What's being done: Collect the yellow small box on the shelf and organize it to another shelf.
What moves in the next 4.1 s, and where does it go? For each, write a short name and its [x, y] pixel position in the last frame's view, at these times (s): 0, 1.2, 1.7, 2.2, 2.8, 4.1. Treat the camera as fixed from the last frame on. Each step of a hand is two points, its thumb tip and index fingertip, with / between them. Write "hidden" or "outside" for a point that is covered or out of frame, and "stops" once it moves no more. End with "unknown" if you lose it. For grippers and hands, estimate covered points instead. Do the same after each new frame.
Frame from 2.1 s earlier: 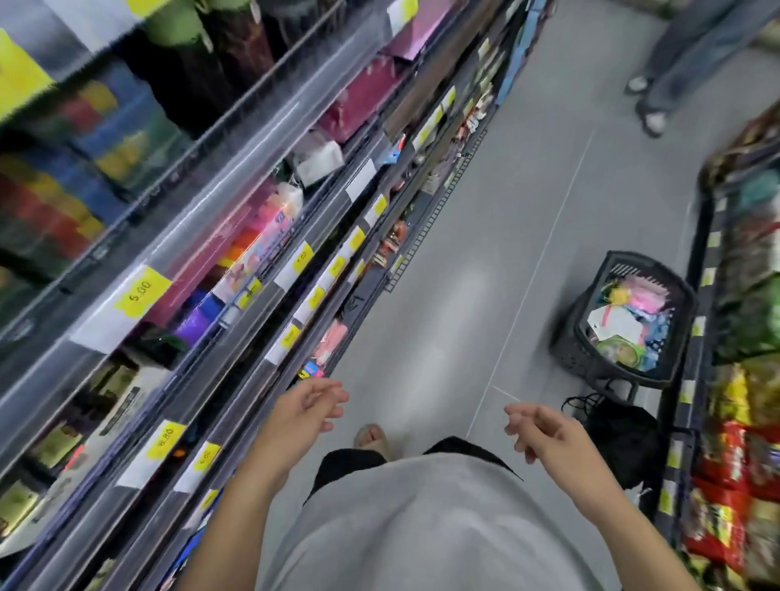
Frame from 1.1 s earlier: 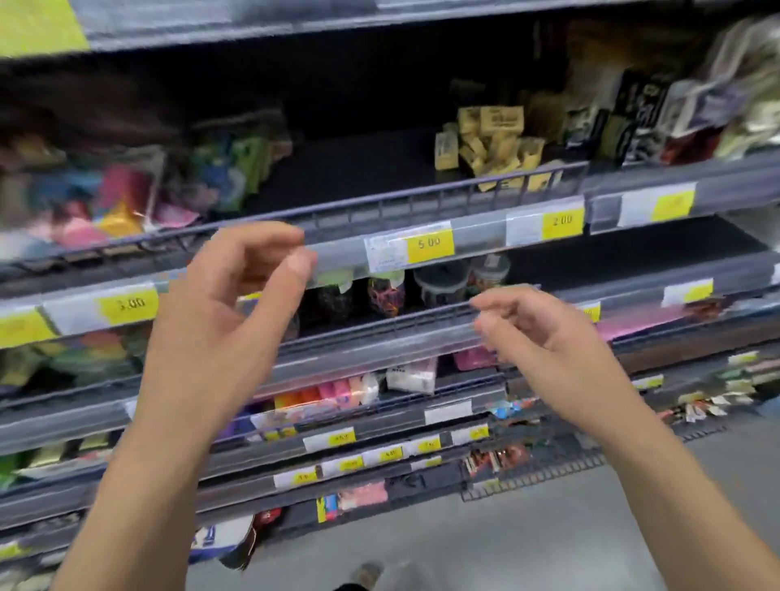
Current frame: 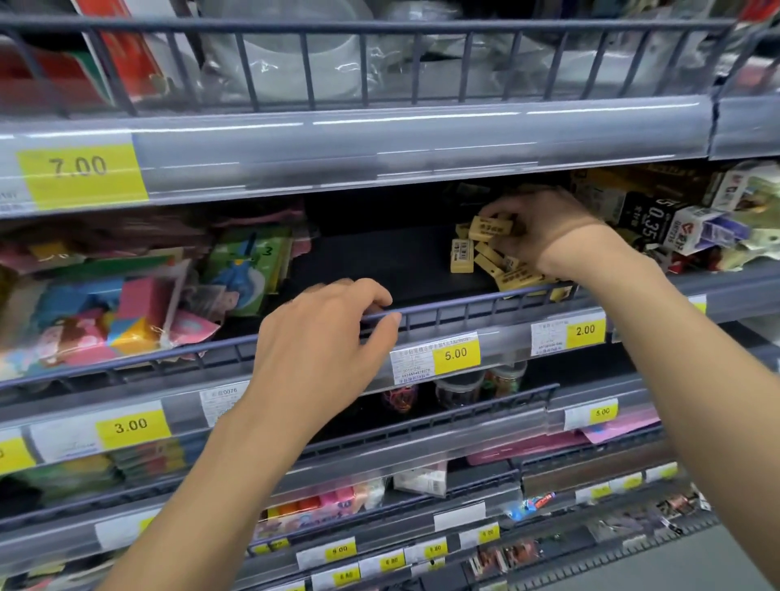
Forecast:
bunch of small yellow eraser boxes: [490, 228] [434, 228] [411, 230] [406, 236] [418, 238] [400, 227]
left hand: [395, 309]/[392, 303] [458, 262]/[466, 247] [444, 244]/[431, 246] [437, 255]/[436, 243] [440, 263]/[441, 246] [427, 255]/[429, 234]
right hand: [490, 239]/[477, 214] [415, 281]/[398, 201] [510, 247]/[505, 223] [509, 252]/[494, 243] [439, 244]/[425, 232] [416, 274]/[397, 219]

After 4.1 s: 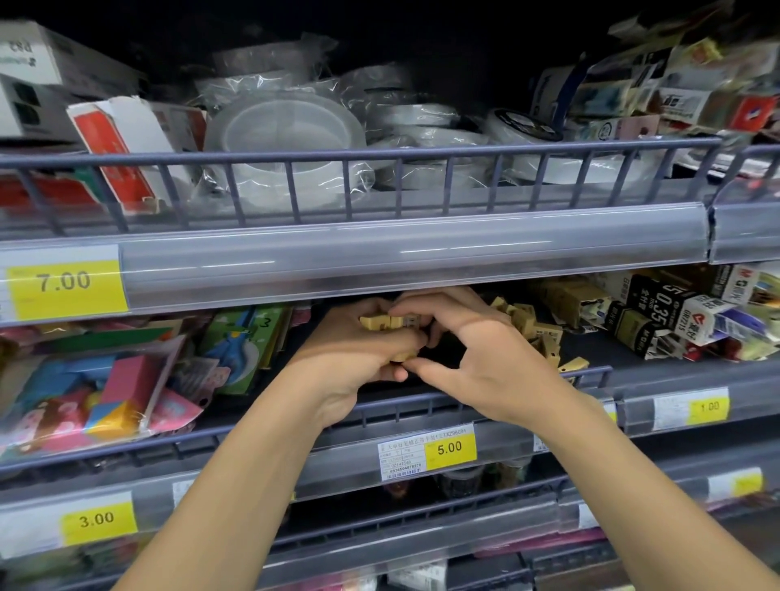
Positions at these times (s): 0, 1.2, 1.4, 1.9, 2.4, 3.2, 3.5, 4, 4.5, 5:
bunch of small yellow eraser boxes: [388, 323] [393, 322] [385, 324] [301, 576] outside hidden hidden hidden hidden outside
small yellow eraser box: hidden [523, 305] [509, 317] [438, 576] outside outside outside outside outside outside
left hand: [422, 340]/[423, 319] [426, 338]/[429, 312] [423, 340]/[422, 314] outside/[348, 549] outside unknown
right hand: [409, 361]/[389, 308] [523, 302]/[521, 303] [523, 313]/[503, 294] [444, 582]/[430, 538] outside outside outside outside outside outside

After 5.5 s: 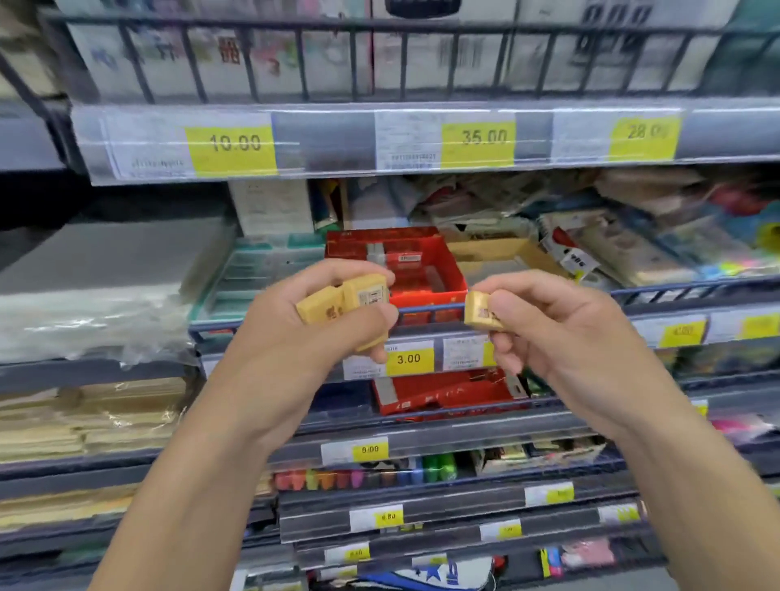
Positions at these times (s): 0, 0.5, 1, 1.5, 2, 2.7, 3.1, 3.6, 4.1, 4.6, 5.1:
bunch of small yellow eraser boxes: [345, 301] [399, 238] [419, 235] [425, 233] [441, 230] [419, 232] [408, 238] [421, 235] [428, 226] [424, 238] [426, 241]
small yellow eraser box: [484, 311] [526, 246] [497, 249] [498, 249] hidden hidden [495, 241] stops
small yellow eraser box: hidden hidden hidden hidden [469, 222] [484, 247] [506, 252] [470, 265] hidden hidden hidden
small yellow eraser box: hidden hidden hidden hidden hidden hidden hidden hidden [459, 238] [494, 238] [496, 235]
left hand: [393, 314]/[391, 283] [444, 249]/[436, 226] [452, 250]/[452, 233] [460, 248]/[458, 223] [505, 226]/[460, 282] [463, 249]/[465, 237] [438, 238]/[435, 231] [459, 233]/[457, 226] [484, 230]/[468, 228] [488, 238]/[467, 237] [486, 238]/[473, 238]
right hand: [499, 298]/[472, 294] [525, 259]/[518, 234] [497, 248]/[492, 237] [495, 256]/[487, 250] [463, 255]/[452, 236] [485, 264]/[489, 233] [501, 267]/[502, 244] [466, 280]/[464, 266] [475, 257]/[463, 213] [481, 261]/[493, 223] [504, 214]/[500, 268]

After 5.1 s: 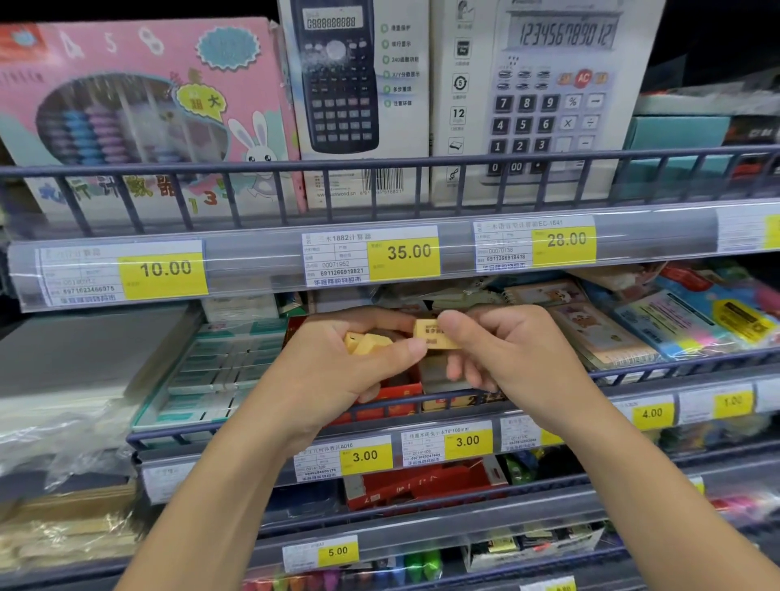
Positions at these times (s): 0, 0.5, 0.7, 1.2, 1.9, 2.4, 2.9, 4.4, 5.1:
bunch of small yellow eraser boxes: [366, 344] [363, 337] [379, 342] [370, 346] [363, 342] [359, 332] [344, 338] [369, 338] hidden
small yellow eraser box: [436, 334] [430, 331] [441, 331] [477, 354] [465, 349] hidden hidden hidden hidden
small yellow eraser box: hidden hidden hidden [375, 361] [371, 360] [382, 351] [411, 322] [433, 368] [433, 368]
small yellow eraser box: hidden hidden hidden hidden hidden hidden hidden [369, 338] [417, 343]
left hand: [421, 343]/[417, 336] [414, 332]/[412, 324] [433, 335]/[422, 327] [410, 316]/[408, 333] [397, 316]/[393, 327] [404, 293]/[404, 355] [382, 322]/[396, 335] [363, 343]/[378, 315] [406, 352]/[393, 326]
right hand: [442, 314]/[447, 364] [458, 353]/[448, 319] [452, 331]/[445, 316] [464, 355]/[465, 334] [459, 351]/[453, 343] [383, 361]/[374, 335] [419, 341]/[411, 306] [433, 358]/[427, 326] [429, 361]/[421, 328]

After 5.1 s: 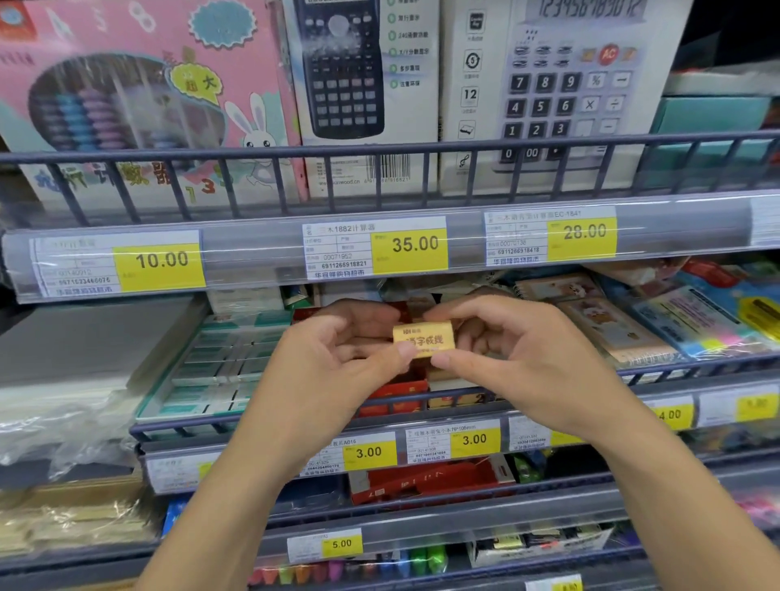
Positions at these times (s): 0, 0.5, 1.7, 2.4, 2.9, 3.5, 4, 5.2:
small yellow eraser box: [423, 339] [451, 375] [452, 381] hidden hidden hidden hidden hidden
left hand: [412, 349]/[398, 320] [410, 394]/[392, 377] [410, 394]/[397, 381] outside outside outside outside outside
right hand: [436, 358]/[428, 324] [452, 373]/[447, 358] [441, 364]/[467, 375] outside outside outside outside outside

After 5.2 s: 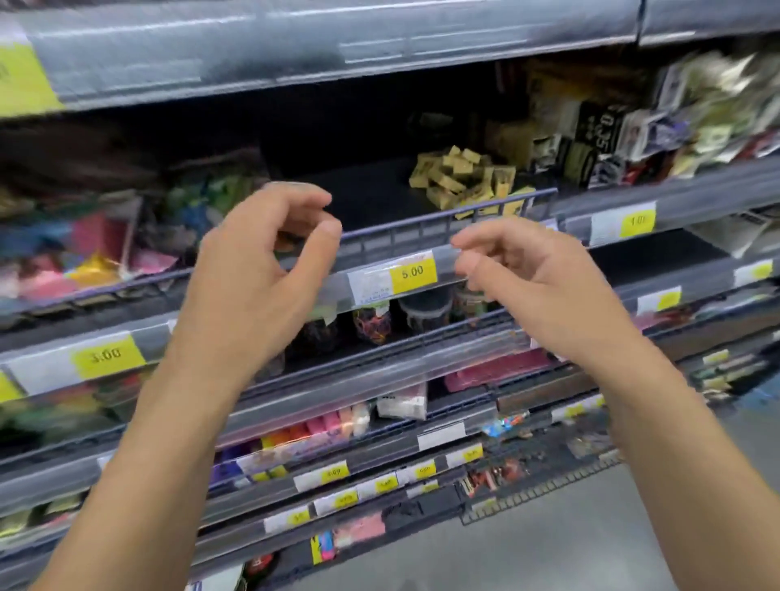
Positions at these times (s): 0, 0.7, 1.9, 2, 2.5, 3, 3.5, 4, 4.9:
bunch of small yellow eraser boxes: hidden hidden [391, 167] [387, 165] [377, 145] [378, 148] [380, 156] [369, 148] [366, 165]
small yellow eraser box: hidden hidden [492, 176] [492, 176] [409, 145] hidden hidden hidden hidden
small yellow eraser box: hidden hidden hidden hidden hidden [516, 188] [514, 191] [429, 143] hidden
left hand: [326, 219]/[330, 202] [363, 220]/[362, 233] [386, 188]/[389, 168] [383, 188]/[390, 162] [412, 134]/[396, 152] [395, 151]/[396, 152] [398, 162]/[400, 139] [399, 172]/[399, 137] [395, 174]/[388, 154]
right hand: [466, 262]/[452, 251] [471, 195]/[457, 188] [482, 179]/[500, 180] [484, 182]/[499, 181] [424, 161]/[415, 148] [483, 147]/[483, 142] [511, 191]/[516, 201] [436, 156]/[432, 151] [431, 186]/[444, 184]

